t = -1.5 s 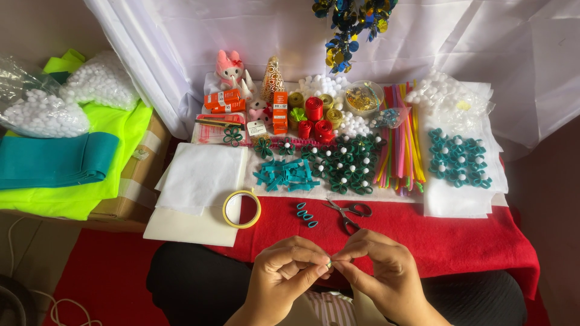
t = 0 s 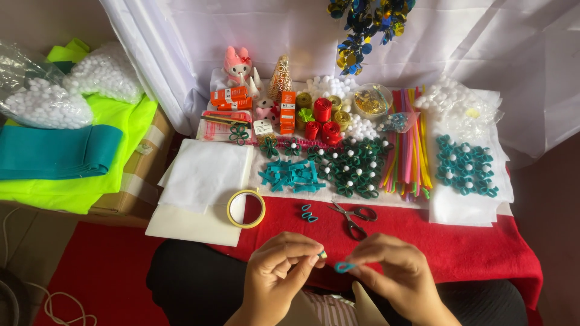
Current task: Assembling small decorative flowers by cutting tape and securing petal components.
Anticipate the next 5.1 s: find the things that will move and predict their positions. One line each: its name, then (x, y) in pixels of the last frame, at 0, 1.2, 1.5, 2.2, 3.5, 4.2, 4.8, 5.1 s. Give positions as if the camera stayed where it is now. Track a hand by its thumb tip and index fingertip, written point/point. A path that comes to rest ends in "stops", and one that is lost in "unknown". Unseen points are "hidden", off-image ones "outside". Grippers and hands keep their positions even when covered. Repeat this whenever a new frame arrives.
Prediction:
yellow tape roll: (245, 209) (245, 209) (245, 209) (245, 209) (245, 209) (248, 208) (259, 218) (279, 247)
black-handled scissors: (353, 218) (353, 218) (353, 218) (353, 218) (353, 218) (352, 215) (365, 228) (379, 235)
teal ribbon petal: (321, 255) (343, 267) (345, 268) (341, 273) (334, 255) (324, 227) stops
teal ribbon petal: (344, 267) (337, 279) (339, 280) (341, 275) (335, 255) hidden hidden hidden
left hand: (316, 257)/(322, 251) (333, 269)/(339, 265) (336, 270)/(340, 268) (337, 276)/(337, 272) (327, 262)/(329, 254) (265, 228)/(249, 192) (278, 242)/(249, 198) (292, 282)/(255, 203)
right hand: (351, 270)/(346, 266) (351, 281)/(367, 280) (349, 279)/(367, 280) (343, 284)/(344, 264) (335, 262)/(338, 255) (336, 229)/(336, 219) (364, 242)/(375, 231) (380, 248)/(380, 238)

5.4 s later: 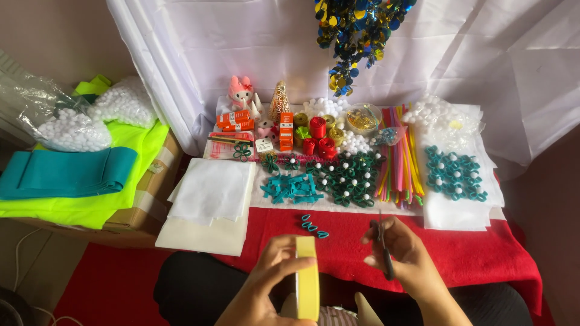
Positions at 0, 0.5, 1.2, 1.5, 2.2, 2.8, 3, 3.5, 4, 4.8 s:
yellow tape roll: (306, 279) (327, 300) (333, 299) (332, 300) (321, 294) (327, 298) (327, 297) (329, 297) (329, 295) (332, 293)
black-handled scissors: (382, 247) (362, 252) (365, 252) (364, 252) (377, 264) (390, 291) (389, 290) (390, 290) (387, 287) (385, 281)
left hand: outside/(315, 265) outside/(344, 287) outside/(346, 284) outside/(340, 269) outside/(327, 260) stops
right hand: (365, 260)/(379, 237) (338, 261)/(358, 250) (343, 259)/(361, 250) (343, 258)/(358, 249) (367, 294)/(375, 264) outside/(416, 304) outside/(413, 300) outside/(411, 301) (381, 325)/(410, 300) (378, 311)/(413, 294)

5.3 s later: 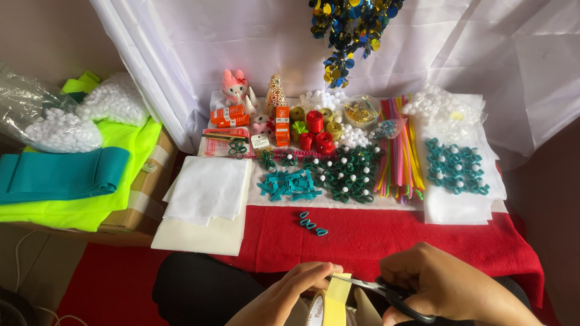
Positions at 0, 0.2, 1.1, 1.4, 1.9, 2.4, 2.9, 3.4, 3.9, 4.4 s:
yellow tape roll: (329, 308) (327, 306) (247, 227) stops
black-handled scissors: (385, 291) (379, 286) (356, 266) (352, 269) (354, 277) (347, 282) (346, 282) (346, 281) (346, 279) (352, 237)
small piece of yellow tape: hidden hidden (329, 254) (324, 261) (310, 239) (321, 245) (322, 246) (323, 247) (319, 248) (297, 229)
left hand: outside/(328, 266) outside/(326, 265) (310, 249)/(314, 233) (315, 256)/(319, 254) (299, 243)/(309, 242) (304, 251)/(318, 249) (306, 253)/(320, 251) (307, 253)/(320, 251) (308, 252)/(320, 251) (292, 242)/(300, 231)
right hand: (377, 321)/(412, 296) (371, 314)/(408, 287) (359, 282)/(359, 261) (348, 292)/(354, 265) (343, 302)/(359, 289) (338, 302)/(345, 293) (337, 302)/(347, 295) (337, 302)/(348, 295) (334, 298)/(353, 293) (349, 247)/(359, 229)

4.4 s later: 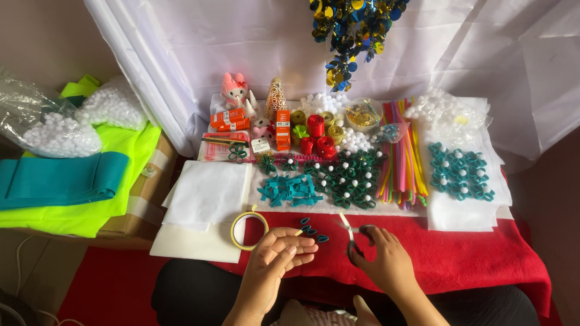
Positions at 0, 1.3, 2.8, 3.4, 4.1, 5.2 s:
black-handled scissors: (354, 240) (348, 226) stops
small piece of yellow tape: (298, 233) (321, 257) (320, 264) (321, 263) (328, 257) (336, 243)
left hand: (293, 246)/(301, 236) (309, 269)/(320, 256) (316, 263)/(319, 259) (317, 263)/(321, 257) (322, 253)/(333, 250) (333, 242)/(333, 244)
right hand: (351, 250)/(361, 231) (334, 277)/(329, 256) (330, 267)/(324, 260) (327, 264)/(324, 264) (337, 258)/(336, 258) (342, 248)/(339, 242)

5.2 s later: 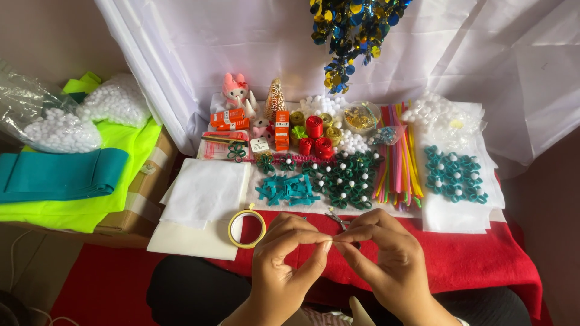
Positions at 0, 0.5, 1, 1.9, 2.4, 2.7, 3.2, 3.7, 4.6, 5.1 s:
teal ribbon petal: (317, 237) (317, 237) (318, 241) (321, 250) (324, 256) (324, 256) (322, 258) (321, 256) (313, 254) (282, 240)
small piece of yellow tape: (332, 240) (341, 232) (354, 238) (340, 262) (335, 259) (335, 257) hidden hidden (322, 257) (292, 242)
left hand: (328, 239)/(328, 241) (320, 230)/(322, 225) (320, 241)/(324, 229) (324, 254)/(331, 243) (327, 259)/(333, 251) (327, 259)/(333, 249) (331, 261)/(332, 253) (329, 262)/(327, 252) (318, 261)/(315, 252) (288, 246)/(286, 238)
right hand: (338, 246)/(335, 240) (345, 234)/(346, 234) (363, 241)/(360, 241) (348, 266)/(345, 260) (342, 262)/(340, 256) (343, 260)/(341, 253) (342, 261)/(342, 253) (344, 266)/(339, 253) (335, 258)/(329, 250) (313, 235)/(312, 224)

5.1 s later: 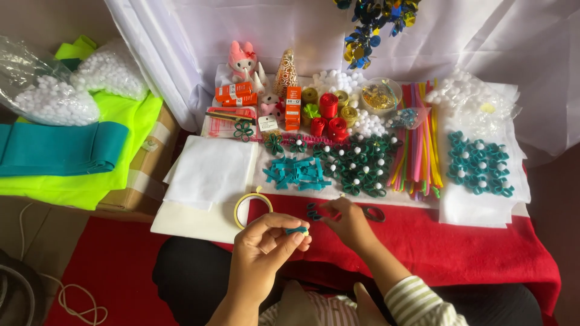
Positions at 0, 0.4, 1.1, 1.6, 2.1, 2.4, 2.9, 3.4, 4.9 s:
teal ribbon petal: (295, 231) (297, 225) (303, 229) (311, 250) (315, 256) (318, 256) (320, 259) (322, 258) (345, 263)
teal ribbon petal: (316, 217) (316, 217) (338, 235) outside outside outside outside outside (357, 313)
small piece of yellow tape: (306, 234) (306, 229) (311, 231) (322, 251) hidden hidden hidden (333, 259) hidden
left hand: (301, 237)/(300, 229) (301, 232)/(300, 223) (307, 234)/(309, 226) (317, 252)/(317, 250) (322, 258)/(321, 254) (321, 258)/(323, 254) (323, 260)/(326, 256) (326, 263)/(327, 257) (342, 273)/(340, 267)
right hand: (322, 219)/(322, 208) (321, 221)/(320, 216) (341, 238)/(340, 236) (348, 301)/(349, 294) (346, 306)/(346, 295) (351, 302)/(353, 295) (351, 300)/(356, 294) (353, 290)/(356, 282) (356, 277)/(376, 257)

